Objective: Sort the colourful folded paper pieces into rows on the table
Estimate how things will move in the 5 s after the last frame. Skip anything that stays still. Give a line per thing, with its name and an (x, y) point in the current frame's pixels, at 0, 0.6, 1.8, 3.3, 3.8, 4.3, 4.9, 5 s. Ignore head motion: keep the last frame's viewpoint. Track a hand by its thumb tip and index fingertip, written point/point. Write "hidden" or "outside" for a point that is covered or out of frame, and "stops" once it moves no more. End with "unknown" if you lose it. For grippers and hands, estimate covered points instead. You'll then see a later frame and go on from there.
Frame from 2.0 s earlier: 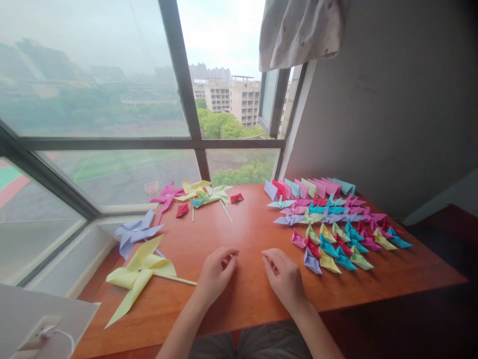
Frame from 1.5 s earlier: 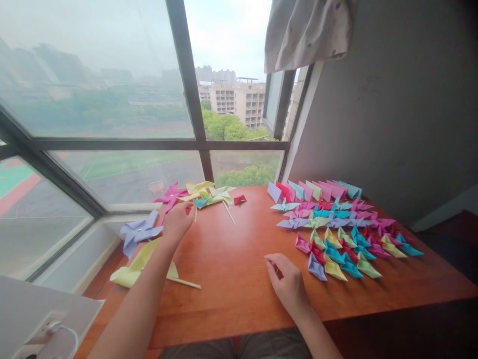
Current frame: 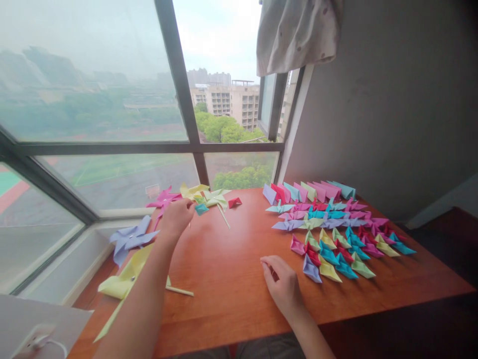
light teal paper boat: (201, 208) (248, 270) (249, 275) (390, 267) (378, 262) stops
left hand: (192, 206)/(194, 209) (236, 263)/(237, 267) (242, 270)/(244, 275) (237, 265)/(239, 268) stops
right hand: (267, 265)/(260, 264) (259, 273)/(254, 268) (257, 274)/(253, 276) (408, 283)/(406, 277) (389, 273)/(388, 269) stops

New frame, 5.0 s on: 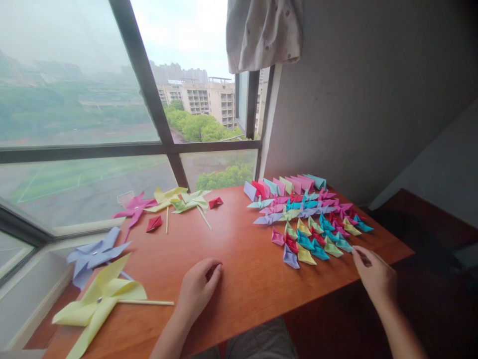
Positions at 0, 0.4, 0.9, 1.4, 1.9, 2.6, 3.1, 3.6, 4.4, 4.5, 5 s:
red paper boat: (154, 224) (154, 224) (154, 224) (154, 224) (156, 220) (233, 264) (229, 274) (232, 272) (340, 231) (359, 237) (358, 243)
left hand: (220, 267)/(222, 270) (221, 267)/(223, 270) (212, 262)/(217, 261) (154, 226)/(154, 220) (160, 226)/(158, 218) (230, 260)/(233, 272) (232, 265)/(231, 279) (232, 261)/(232, 275) (225, 258)/(229, 264) stops
right hand: (354, 253)/(354, 249) (359, 251)/(359, 246) (259, 268)/(252, 263) (248, 269)/(241, 268) (248, 270)/(241, 269) (246, 272)/(242, 263) (247, 272)/(241, 273) (247, 277)/(239, 275) (354, 243)/(353, 239) (372, 244)/(371, 241) (368, 248)/(369, 246)

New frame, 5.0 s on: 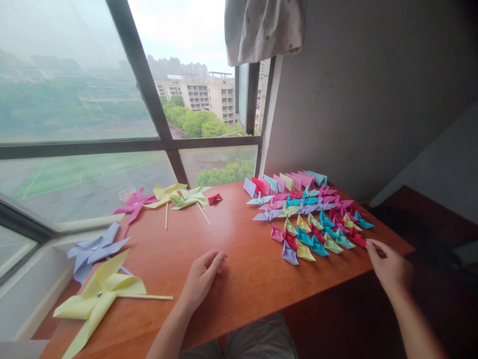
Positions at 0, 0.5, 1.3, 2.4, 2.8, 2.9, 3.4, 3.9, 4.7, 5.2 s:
red paper boat: (215, 198) (215, 198) (215, 198) (218, 198) (226, 205) (227, 208) (230, 223) (232, 255) (230, 266) (235, 256)
left hand: (224, 256)/(227, 261) (224, 256)/(227, 262) (225, 256)/(215, 267) (216, 202)/(217, 198) (222, 207)/(223, 208) (224, 209)/(224, 211) (227, 224)/(226, 226) (227, 250)/(232, 255) (224, 258)/(229, 263) (219, 260)/(222, 256)
right hand: (368, 244)/(369, 242) (366, 244)/(365, 241) (277, 252)/(270, 245) (244, 259)/(237, 255) (245, 258)/(238, 255) (245, 258)/(238, 255) (246, 258)/(238, 255) (244, 262)/(239, 248) (242, 266)/(236, 265) (253, 261)/(242, 258)

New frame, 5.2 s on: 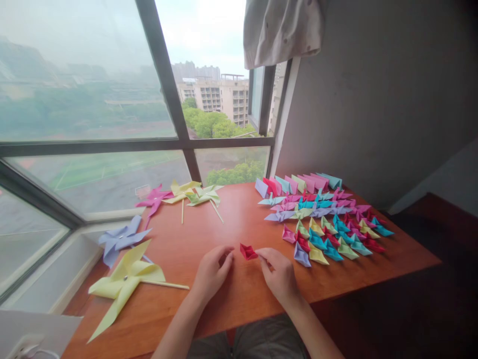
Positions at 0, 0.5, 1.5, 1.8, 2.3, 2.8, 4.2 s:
red paper boat: (248, 252) (357, 233) (388, 243) stops
light green paper boat: (193, 196) (193, 196) (193, 196) (193, 196) (193, 196) (193, 196) (223, 223)
left hand: (232, 255)/(235, 252) (233, 255)/(236, 253) (234, 255)/(237, 254) (235, 255)/(237, 254) (204, 227)/(208, 225) (184, 199)/(185, 194) (212, 223)/(217, 226)
right hand: (265, 258)/(255, 255) (376, 251)/(369, 241) (401, 250)/(398, 242) (403, 242)/(404, 234) (256, 250)/(254, 255) (250, 252)/(245, 254) (254, 248)/(249, 247)

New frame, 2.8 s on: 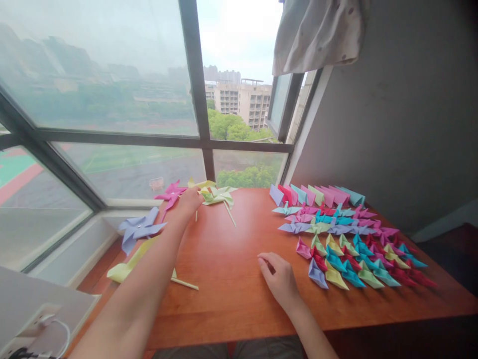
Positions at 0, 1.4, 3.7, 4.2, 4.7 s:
light green paper boat: (207, 195) (238, 226) (441, 276) (435, 274) (437, 275)
left hand: (200, 196)/(201, 191) (227, 224)/(231, 228) (241, 261)/(242, 257) stops
right hand: (263, 260)/(257, 261) (267, 256)/(262, 254) (458, 289)/(459, 289) (457, 286)/(451, 283) (452, 287)/(449, 280)

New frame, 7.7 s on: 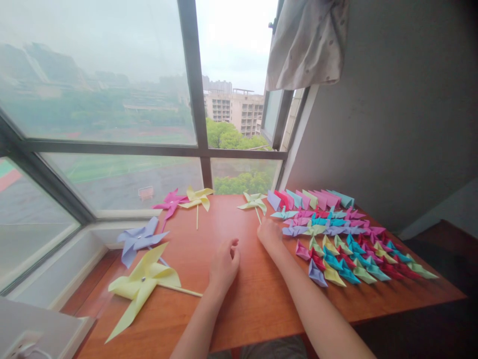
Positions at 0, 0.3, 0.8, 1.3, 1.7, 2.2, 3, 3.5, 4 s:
large yellow paper pinwheel: (143, 281) (143, 281) (143, 281) (147, 280) (156, 279) (176, 250) (248, 215) (256, 209) (258, 212)
left hand: (236, 249)/(239, 242) (236, 250)/(239, 243) (224, 255)/(228, 248) (185, 318)/(188, 307) (191, 319)/(196, 313) (210, 292)/(211, 288) (250, 261)/(250, 268) (249, 266)/(252, 270) (249, 266)/(252, 270)
right hand: (264, 225)/(263, 223) (259, 226)/(263, 222) (225, 266)/(220, 261) (192, 300)/(194, 293) (206, 295)/(204, 293) (220, 293)/(217, 294) (263, 261)/(260, 262) (268, 242)/(266, 242) (270, 243)/(267, 243)

